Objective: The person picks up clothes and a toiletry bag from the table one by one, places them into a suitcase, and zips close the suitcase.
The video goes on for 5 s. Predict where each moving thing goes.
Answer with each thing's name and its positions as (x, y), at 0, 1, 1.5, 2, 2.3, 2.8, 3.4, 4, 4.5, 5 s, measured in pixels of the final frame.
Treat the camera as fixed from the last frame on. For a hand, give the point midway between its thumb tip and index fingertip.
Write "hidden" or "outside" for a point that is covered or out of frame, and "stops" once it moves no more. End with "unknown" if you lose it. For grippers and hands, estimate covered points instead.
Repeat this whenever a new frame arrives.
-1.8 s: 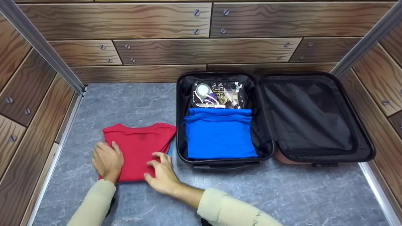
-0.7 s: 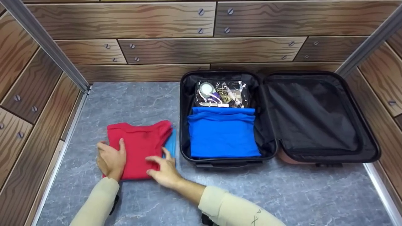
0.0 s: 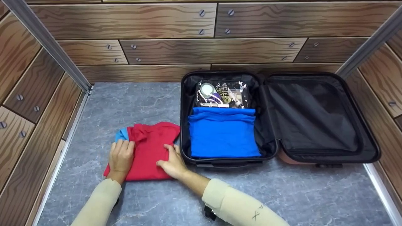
folded red shirt: (144, 151) (145, 151) (145, 151) (144, 151) (142, 152) (143, 154) (137, 154) (133, 142) (140, 134) (148, 130)
left hand: (139, 145) (135, 145) (134, 141) (133, 141) (123, 144) (122, 148) (114, 146) (104, 137) (111, 128) (120, 123)
right hand: (168, 155) (169, 156) (169, 156) (172, 153) (173, 151) (178, 147) (171, 147) (171, 136) (178, 129) (187, 125)

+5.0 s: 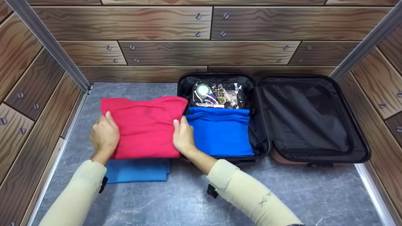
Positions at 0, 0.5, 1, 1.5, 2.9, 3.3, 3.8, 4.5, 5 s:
folded red shirt: (144, 128) (160, 126) (168, 126) (180, 125) (214, 125) (221, 127) (221, 130) stops
left hand: (117, 121) (132, 117) (141, 116) (153, 115) (188, 112) (197, 113) (196, 117) (211, 124) (215, 128)
right hand: (182, 124) (197, 123) (205, 124) (216, 124) (248, 124) (257, 124) (254, 127) (239, 124) (233, 129)

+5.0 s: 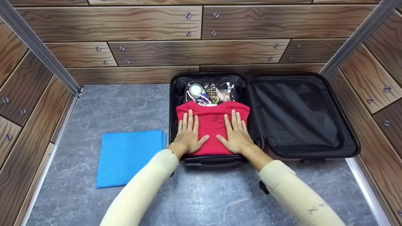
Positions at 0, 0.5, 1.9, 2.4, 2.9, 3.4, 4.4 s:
left hand: (209, 128) (211, 130) (212, 131) (205, 128) (172, 124) (142, 129) (109, 142)
right hand: (227, 128) (225, 129) (225, 130) (225, 129) (212, 125) (193, 126) (156, 144)

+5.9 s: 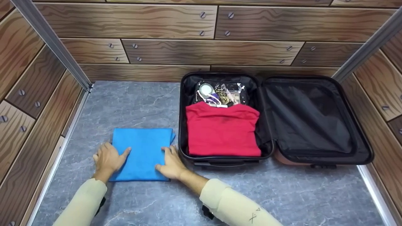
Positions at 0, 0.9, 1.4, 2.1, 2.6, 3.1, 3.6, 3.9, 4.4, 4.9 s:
folded light blue cloth: (141, 154) (142, 157) (146, 158) (144, 161) (140, 156) (135, 149) (139, 142) (144, 139) (158, 134) (172, 132)
left hand: (129, 149) (130, 152) (127, 147) (131, 153) (124, 147) (118, 141) (120, 134) (126, 131) (139, 125) (153, 121)
right hand: (167, 158) (165, 157) (172, 152) (174, 154) (171, 147) (166, 139) (171, 133) (177, 129) (191, 126) (204, 124)

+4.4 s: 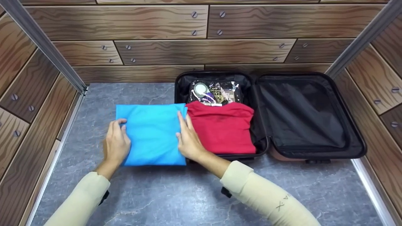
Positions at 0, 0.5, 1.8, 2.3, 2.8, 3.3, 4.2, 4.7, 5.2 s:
folded light blue cloth: (153, 134) (167, 131) (182, 130) (191, 129) (201, 128) (214, 125) (218, 125) stops
left hand: (134, 126) (148, 121) (162, 120) (171, 119) (181, 118) (193, 120) (203, 125) (219, 129) (221, 130)
right hand: (185, 125) (198, 123) (213, 122) (221, 122) (230, 121) (242, 119) (245, 121) (228, 128) (225, 128)

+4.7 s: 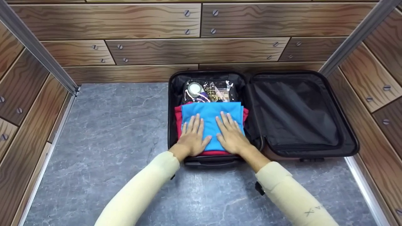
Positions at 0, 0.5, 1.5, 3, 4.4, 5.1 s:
black-lined suitcase lid: (303, 114) (303, 114) (303, 114) (303, 114) hidden (316, 106)
left hand: (214, 129) (216, 130) (186, 114) (179, 124) (178, 127) (179, 128)

